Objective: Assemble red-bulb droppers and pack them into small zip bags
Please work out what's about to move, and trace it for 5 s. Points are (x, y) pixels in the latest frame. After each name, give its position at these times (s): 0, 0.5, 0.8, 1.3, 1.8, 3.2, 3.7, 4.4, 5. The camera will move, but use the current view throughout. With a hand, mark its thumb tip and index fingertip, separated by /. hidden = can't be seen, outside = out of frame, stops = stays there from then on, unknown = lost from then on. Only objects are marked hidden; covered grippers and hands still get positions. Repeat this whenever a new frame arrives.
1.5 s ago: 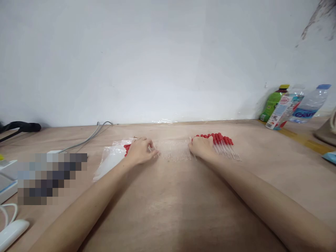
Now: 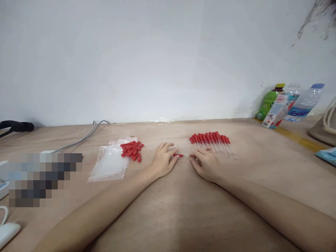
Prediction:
red rubber bulb: (178, 155) (171, 157) (170, 158) (172, 162) (173, 160) (193, 135) hidden hidden hidden
clear dropper tube: (188, 156) (185, 157) (182, 160) (180, 162) (181, 160) (199, 143) hidden hidden hidden
left hand: (177, 156)/(179, 151) (172, 159)/(175, 157) (173, 159)/(174, 157) (174, 163)/(177, 164) (175, 163)/(177, 160) (172, 162)/(172, 151) stops
right hand: (193, 158)/(191, 158) (190, 160)/(188, 160) (186, 164)/(185, 164) (186, 164)/(183, 166) (186, 161)/(184, 162) (197, 142)/(199, 149) (195, 142)/(198, 147) (193, 144)/(194, 148) (191, 147)/(193, 151)

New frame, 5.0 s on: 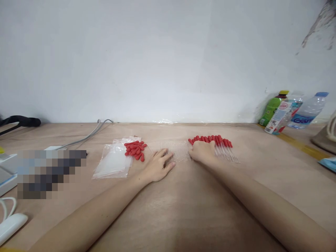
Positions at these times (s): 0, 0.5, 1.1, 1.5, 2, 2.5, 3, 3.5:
red rubber bulb: hidden hidden (155, 151) (174, 160) (175, 163) stops
clear dropper tube: hidden hidden (188, 155) (185, 159) (183, 164) stops
left hand: (174, 163)/(174, 154) (163, 152)/(161, 151) (155, 155)/(153, 157) (175, 162)/(176, 162) (175, 164)/(178, 165) (177, 166)/(179, 167) stops
right hand: (193, 149)/(195, 153) (196, 146)/(198, 149) (195, 157)/(191, 157) (191, 161)/(187, 161) (189, 165)/(185, 166) (189, 164)/(186, 167) (189, 165)/(186, 168) (186, 165)/(187, 171)

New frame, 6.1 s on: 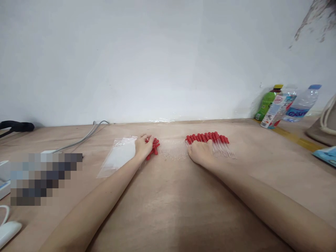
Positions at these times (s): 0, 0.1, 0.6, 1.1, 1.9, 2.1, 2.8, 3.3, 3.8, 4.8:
red rubber bulb: hidden hidden hidden (172, 157) (173, 163) (173, 164) (171, 165) (178, 154) (194, 137) hidden
clear dropper tube: hidden hidden (192, 147) (187, 155) (181, 163) (181, 163) (179, 164) (187, 158) (199, 144) hidden
left hand: (153, 136)/(154, 138) (155, 138)/(154, 137) (158, 139)/(157, 139) (174, 160)/(174, 158) (175, 165)/(176, 165) (176, 166)/(176, 166) (176, 167)/(177, 166) (174, 165)/(173, 151) (173, 166)/(174, 166) (159, 146)/(157, 145)
right hand: (192, 147)/(194, 151) (193, 145)/(196, 149) (195, 151)/(192, 149) (190, 158)/(188, 157) (187, 163)/(183, 165) (187, 163)/(184, 165) (182, 164)/(182, 170) (190, 159)/(191, 164) (199, 142)/(202, 148) (186, 144)/(188, 147)

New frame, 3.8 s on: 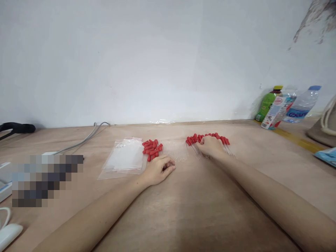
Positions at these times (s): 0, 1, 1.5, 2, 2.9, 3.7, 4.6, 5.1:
red rubber bulb: hidden hidden (152, 144) (171, 160) (175, 167) (172, 167) (172, 167) (172, 170)
clear dropper tube: hidden hidden (191, 148) (184, 159) (184, 167) (183, 165) (182, 166) (182, 169)
left hand: (174, 167)/(174, 167) (159, 147)/(157, 147) (154, 144)/(154, 138) (176, 162)/(176, 160) (177, 168)/(180, 172) (179, 169)/(177, 169) (179, 170)/(178, 170) (180, 172)/(180, 172)
right hand: (199, 143)/(203, 149) (187, 146)/(188, 148) (195, 152)/(192, 151) (192, 164)/(189, 162) (193, 164)/(187, 168) (190, 165)/(183, 165) (191, 165)/(184, 166) (186, 168)/(182, 171)

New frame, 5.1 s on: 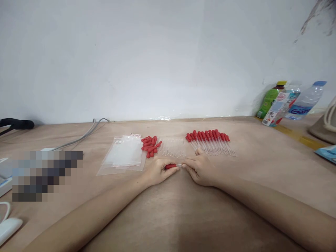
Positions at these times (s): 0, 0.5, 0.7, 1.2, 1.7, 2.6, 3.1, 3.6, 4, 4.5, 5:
red rubber bulb: (171, 166) (175, 159) (195, 132) (194, 134) hidden hidden hidden hidden hidden hidden hidden
clear dropper tube: (181, 165) (183, 162) (203, 138) hidden hidden hidden hidden hidden hidden hidden hidden
red rubber bulb: hidden hidden hidden hidden hidden (171, 162) (173, 160) (174, 161) (174, 168) (173, 169) (171, 169)
clear dropper tube: hidden hidden hidden hidden hidden (196, 154) (185, 159) (184, 163) (183, 168) (183, 169) (181, 168)
left hand: (179, 168)/(179, 168) (173, 163)/(175, 153) (171, 162)/(173, 160) (172, 162)/(174, 162) (160, 149)/(159, 147) (170, 163)/(172, 161) (174, 162)/(175, 161) (174, 163)/(176, 162) (175, 168)/(178, 169) stops
right hand: (185, 165)/(181, 168) (188, 162)/(189, 168) (201, 138)/(204, 144) (195, 138)/(200, 145) (183, 143)/(187, 147) (199, 159)/(197, 156) (193, 163)/(187, 161) (191, 168)/(186, 167) (191, 167)/(186, 170) (190, 168)/(188, 171) (184, 167)/(187, 175)

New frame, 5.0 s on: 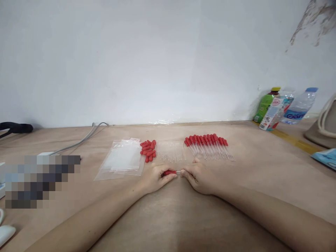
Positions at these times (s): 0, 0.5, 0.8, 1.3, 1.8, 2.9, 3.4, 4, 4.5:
red rubber bulb: (170, 173) (198, 134) (211, 135) stops
clear dropper tube: (180, 172) (205, 142) (217, 142) stops
red rubber bulb: hidden hidden hidden hidden hidden (171, 163) (171, 165) (171, 171) (171, 175)
clear dropper tube: hidden hidden hidden hidden hidden (181, 164) (180, 168) (181, 171) (181, 175)
left hand: (176, 175)/(178, 172) (169, 170)/(170, 172) (172, 172)/(165, 174) (171, 172)/(169, 172) (155, 152)/(156, 151) (171, 166)/(174, 163) (172, 167)/(174, 167) (174, 173)/(177, 174) (176, 178)/(176, 176)
right hand: (183, 171)/(186, 179) (205, 144)/(207, 149) (214, 142)/(218, 147) (193, 147)/(195, 151) (185, 148)/(187, 150) (190, 168)/(186, 167) (188, 171)/(184, 171) (190, 171)/(186, 175) (186, 173)/(190, 180)

